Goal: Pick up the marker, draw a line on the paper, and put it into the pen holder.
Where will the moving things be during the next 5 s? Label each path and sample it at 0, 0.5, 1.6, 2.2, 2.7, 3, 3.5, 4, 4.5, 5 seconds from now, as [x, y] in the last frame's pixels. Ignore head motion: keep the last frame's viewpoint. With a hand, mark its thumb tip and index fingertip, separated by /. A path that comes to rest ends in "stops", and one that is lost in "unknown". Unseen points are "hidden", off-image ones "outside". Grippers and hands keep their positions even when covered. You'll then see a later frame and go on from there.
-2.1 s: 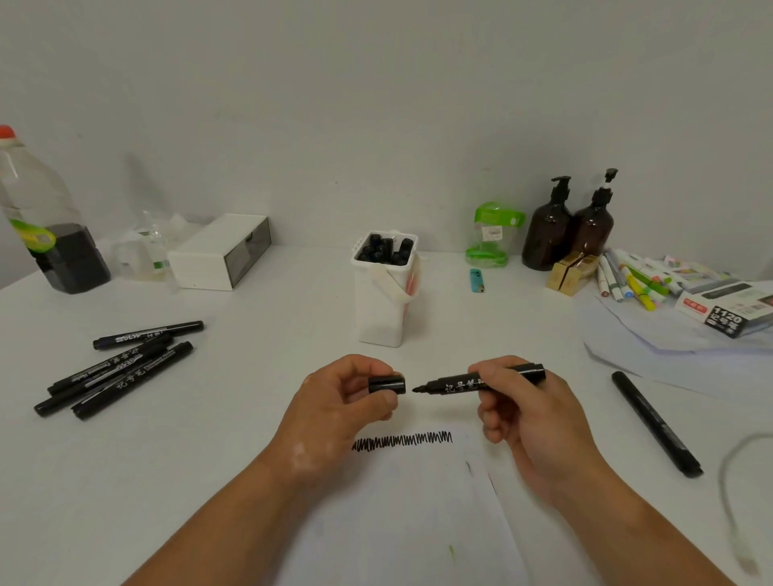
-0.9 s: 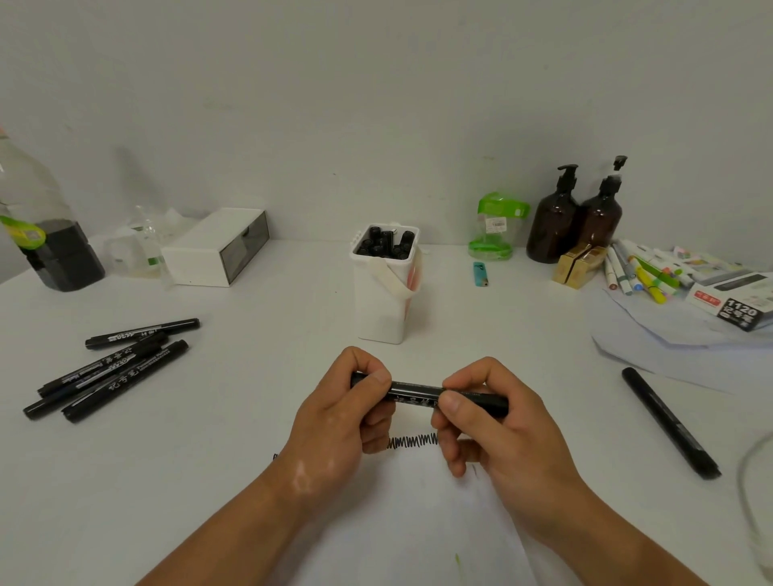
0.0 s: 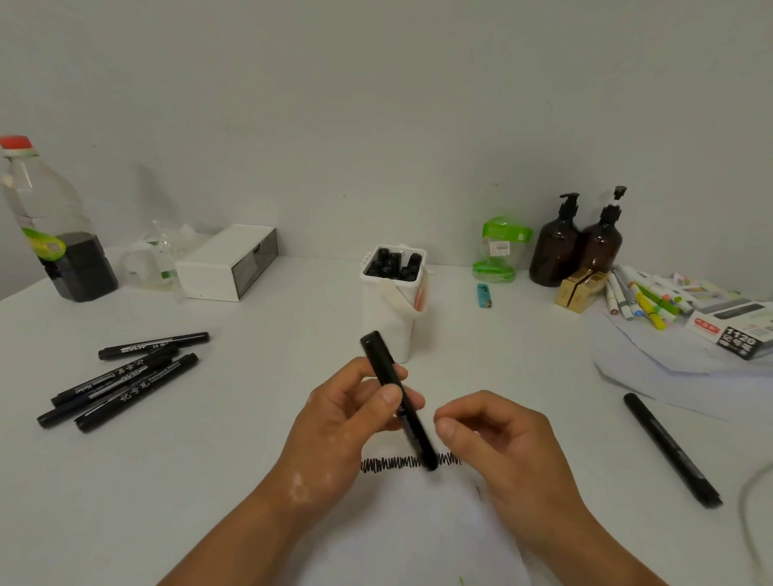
black marker: [400, 400] [408, 415] [404, 245] [405, 264] hidden hidden hidden hidden hidden hidden
black marker: [138, 393] [138, 393] [138, 393] [138, 393] [138, 393] [138, 393] [149, 387] [247, 385] [427, 420] [427, 431]
left hand: [399, 388]/[407, 377] [416, 429]/[415, 409] [345, 374]/[346, 373] [347, 376]/[348, 378] [343, 379]/[347, 384] [341, 386]/[344, 396] [120, 406]/[130, 393] [234, 391]/[244, 390] [412, 428]/[420, 419] [419, 445]/[410, 450]
right hand: [442, 428]/[437, 421] [438, 395]/[440, 377] [412, 221]/[411, 208] [414, 249]/[419, 246] [426, 281]/[423, 296] [441, 421]/[437, 440] [426, 442]/[425, 461] [428, 444]/[428, 463] [438, 407]/[444, 407] [417, 426]/[425, 434]

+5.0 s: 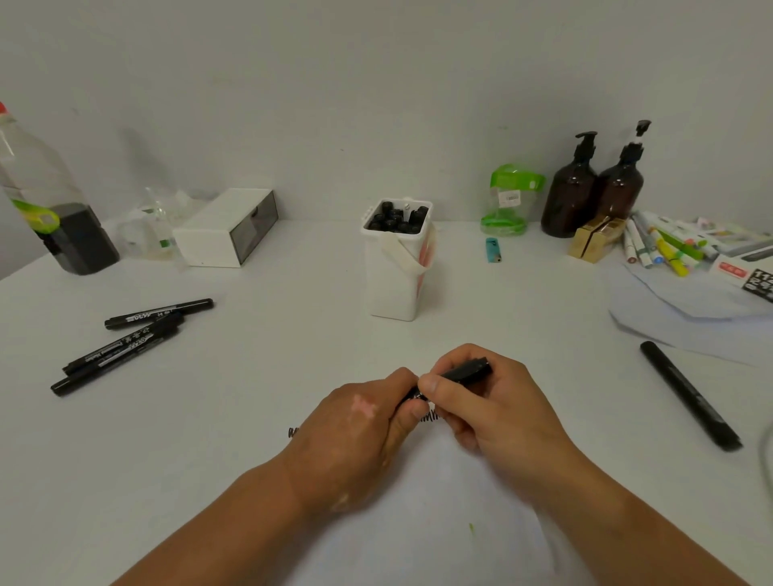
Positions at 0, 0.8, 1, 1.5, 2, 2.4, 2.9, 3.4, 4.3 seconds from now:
black marker: [435, 384] [436, 390] [459, 375] [480, 363] [377, 412] [373, 427] [377, 423] [406, 407] [382, 414]
left hand: [427, 398]/[418, 404] [436, 402]/[422, 407] [437, 420]/[425, 378] [341, 504]/[340, 419] [352, 492]/[345, 421] [352, 493]/[344, 422] [351, 495]/[344, 422] [349, 483]/[340, 402] [321, 441]/[319, 410]
right hand: [424, 380]/[432, 388] [424, 386]/[433, 395] [449, 368]/[462, 373] [459, 360]/[453, 358] [349, 418]/[355, 420] [350, 430]/[356, 432] [354, 429]/[359, 429] [379, 405]/[385, 413] [383, 408]/[375, 402]

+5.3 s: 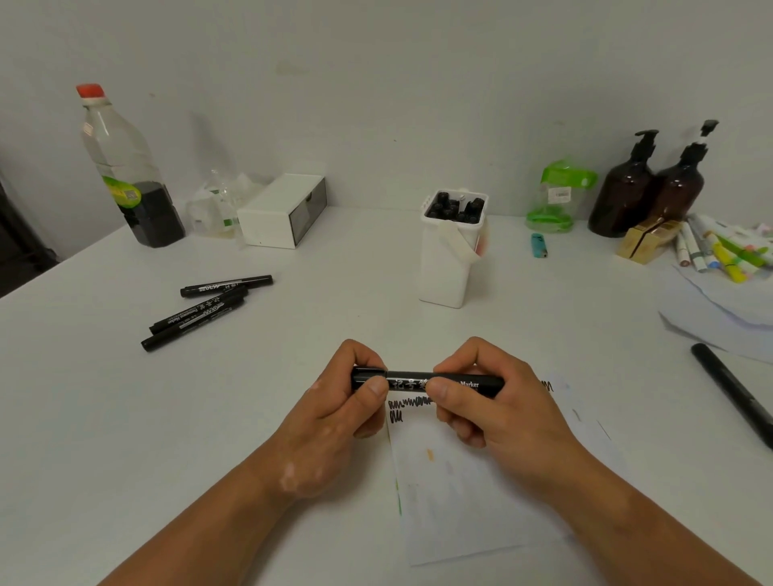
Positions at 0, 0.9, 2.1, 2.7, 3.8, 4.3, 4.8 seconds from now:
black marker: [428, 383] [385, 370] [475, 149] [461, 206] hidden hidden hidden
black marker: [193, 324] [193, 324] [193, 324] [193, 324] [204, 316] [228, 326] [453, 351]
left hand: [379, 378]/[376, 385] [384, 368]/[397, 348] [350, 346]/[352, 357] [348, 343]/[351, 351] [206, 330]/[216, 323] [216, 328]/[222, 329] [442, 361]/[446, 349]
right hand: [423, 386]/[442, 387] [397, 402]/[388, 386] [481, 120]/[484, 121] [471, 190]/[456, 196] [428, 392]/[424, 403] [441, 387]/[438, 399] [448, 348]/[453, 345]

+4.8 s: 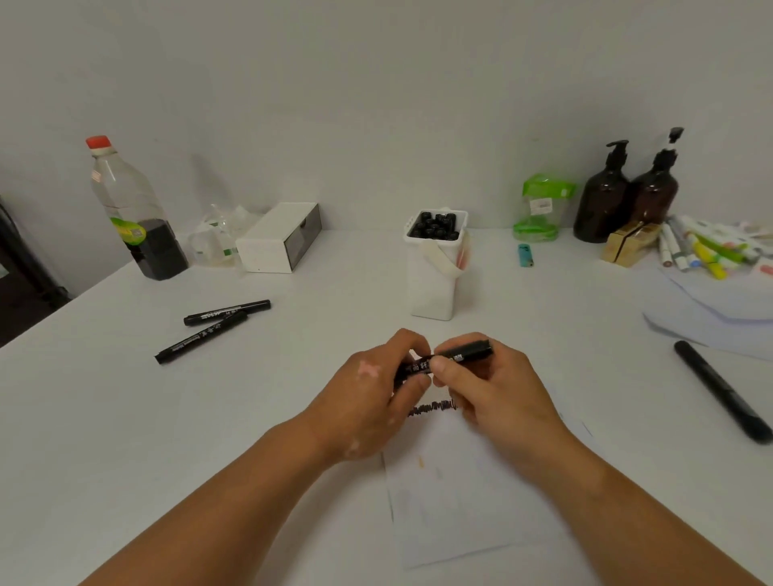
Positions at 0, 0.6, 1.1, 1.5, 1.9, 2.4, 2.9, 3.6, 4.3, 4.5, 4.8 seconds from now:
black marker: [435, 361] [429, 374] [430, 377] [458, 369] [432, 396] [435, 397] [466, 368] [479, 349] [434, 359] [422, 364] [418, 363]
left hand: [426, 371]/[429, 360] [428, 384]/[419, 394] [434, 390]/[431, 389] [410, 459]/[406, 388] [412, 465]/[412, 400] [412, 467]/[410, 400] [412, 444]/[407, 388] [386, 382]/[385, 358] [395, 369]/[405, 374] [391, 361]/[391, 375] [388, 353]/[382, 373]
right hand: [430, 359]/[435, 356] [421, 376]/[429, 379] [424, 376]/[427, 380] [454, 374]/[430, 370] [405, 412]/[409, 406] [412, 412]/[411, 406] [438, 380]/[441, 380] [468, 347]/[458, 350] [439, 371]/[448, 353] [425, 379]/[437, 366] [423, 373]/[436, 365]

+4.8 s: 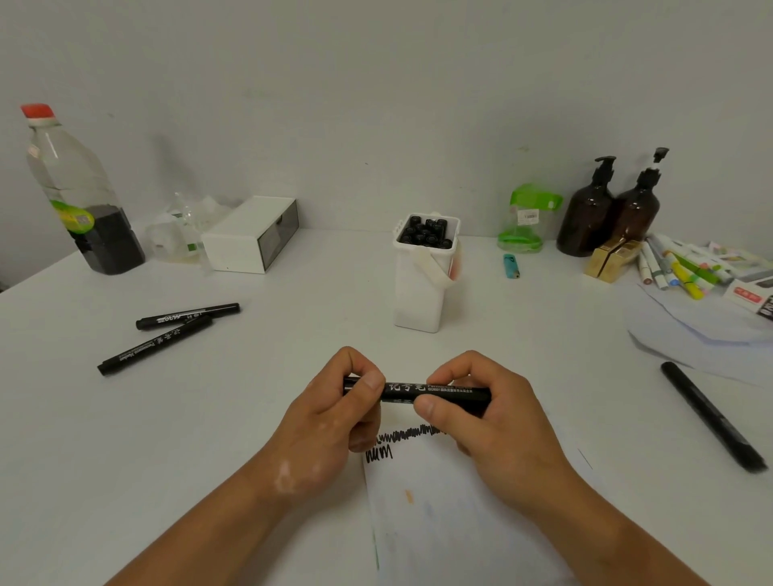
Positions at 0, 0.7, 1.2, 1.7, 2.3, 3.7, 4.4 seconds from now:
black marker: [417, 393] [403, 371] [366, 355] [440, 302] [456, 182] [453, 213] hidden
left hand: [378, 376]/[369, 396] [386, 383]/[385, 362] [380, 366]/[378, 355] [363, 366]/[363, 362] [339, 351]/[340, 349] stops
right hand: [417, 399]/[431, 390] [422, 389]/[420, 382] [414, 392]/[419, 369] [484, 275]/[483, 274] [459, 137]/[462, 143] [459, 185]/[457, 183] [467, 243]/[466, 260]

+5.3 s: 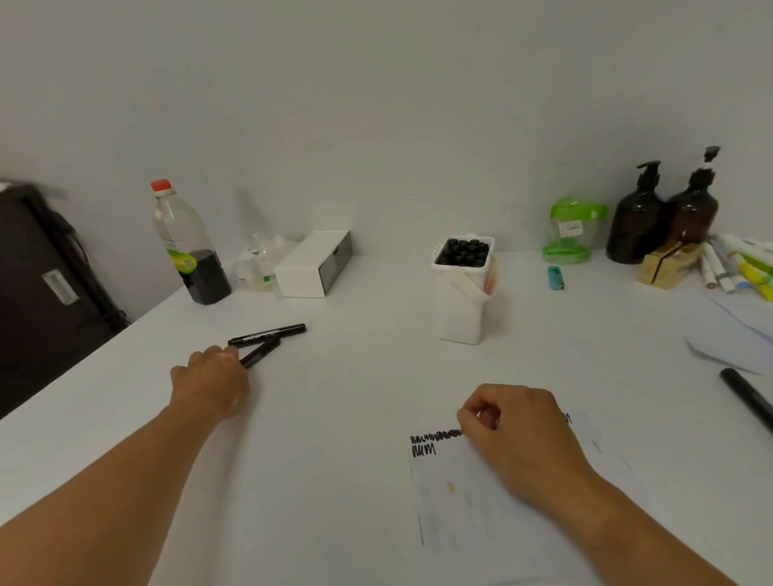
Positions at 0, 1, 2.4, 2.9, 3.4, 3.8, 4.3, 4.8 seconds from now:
black marker: [248, 360] [458, 386] [453, 390] [455, 395] [461, 396] [493, 384] [480, 414] [473, 424]
left hand: [230, 371]/[236, 366] [454, 398]/[455, 399] [440, 406]/[453, 399] [454, 403]/[458, 411] [458, 402]/[457, 414] [458, 434]/[440, 402] [444, 490]/[445, 422] [445, 490]/[447, 430]
right hand: [465, 413]/[467, 429] [469, 385]/[468, 379] [451, 399]/[452, 384] [451, 397]/[453, 394] [454, 395]/[457, 398] [483, 383]/[496, 383] [456, 428]/[456, 427] [454, 440]/[448, 434]

